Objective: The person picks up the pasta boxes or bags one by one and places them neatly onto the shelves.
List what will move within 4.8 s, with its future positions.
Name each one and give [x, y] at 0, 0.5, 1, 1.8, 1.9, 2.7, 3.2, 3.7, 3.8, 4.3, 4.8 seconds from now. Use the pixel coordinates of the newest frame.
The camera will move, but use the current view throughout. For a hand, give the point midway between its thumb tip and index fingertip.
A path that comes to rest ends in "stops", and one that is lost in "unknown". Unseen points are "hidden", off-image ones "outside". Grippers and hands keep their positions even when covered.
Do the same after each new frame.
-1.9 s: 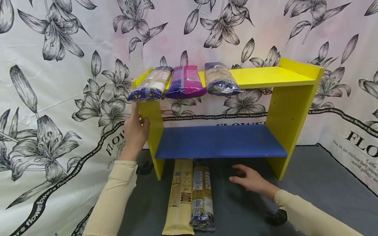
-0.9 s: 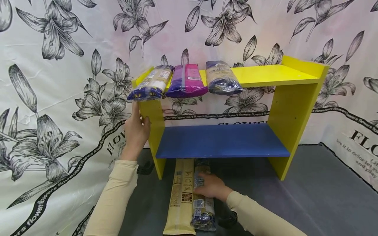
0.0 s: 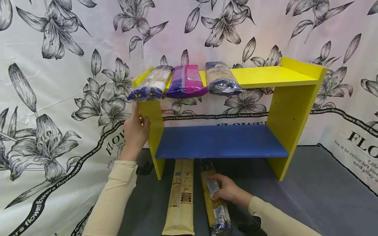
clear spaghetti bag with blue ends: [214, 195] [232, 204] [263, 206] [308, 174] [314, 163] [321, 91] [280, 70] [258, 75] [257, 76] [255, 78] [250, 75]
right hand: [214, 188] [232, 200] [264, 205] [304, 163] [310, 153] [321, 80] [282, 59] [264, 57] [263, 57] [262, 70] [255, 84]

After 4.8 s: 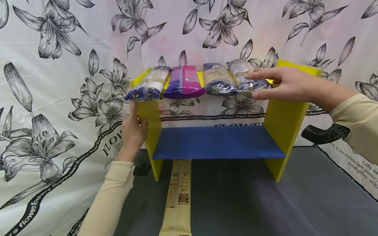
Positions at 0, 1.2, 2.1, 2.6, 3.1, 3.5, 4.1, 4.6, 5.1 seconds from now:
right hand: [252, 85] [245, 80] [246, 81] [246, 83] [270, 107] [257, 140] [226, 173] [193, 180] [178, 184]

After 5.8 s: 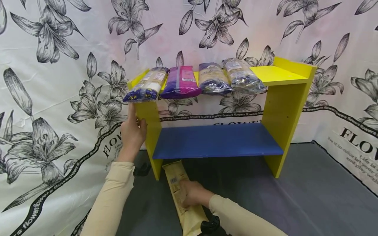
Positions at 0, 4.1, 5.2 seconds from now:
pale yellow spaghetti bag: [185, 199] [283, 74] [275, 76]
right hand: [185, 194] [287, 64] [284, 86]

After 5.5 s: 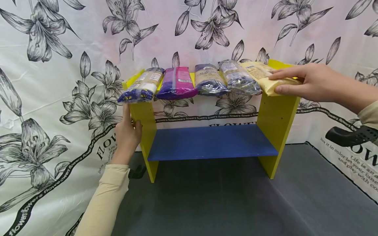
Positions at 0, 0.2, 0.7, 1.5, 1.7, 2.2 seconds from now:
right hand: [276, 84] [274, 82] [273, 81] [323, 83] [345, 102] [326, 138]

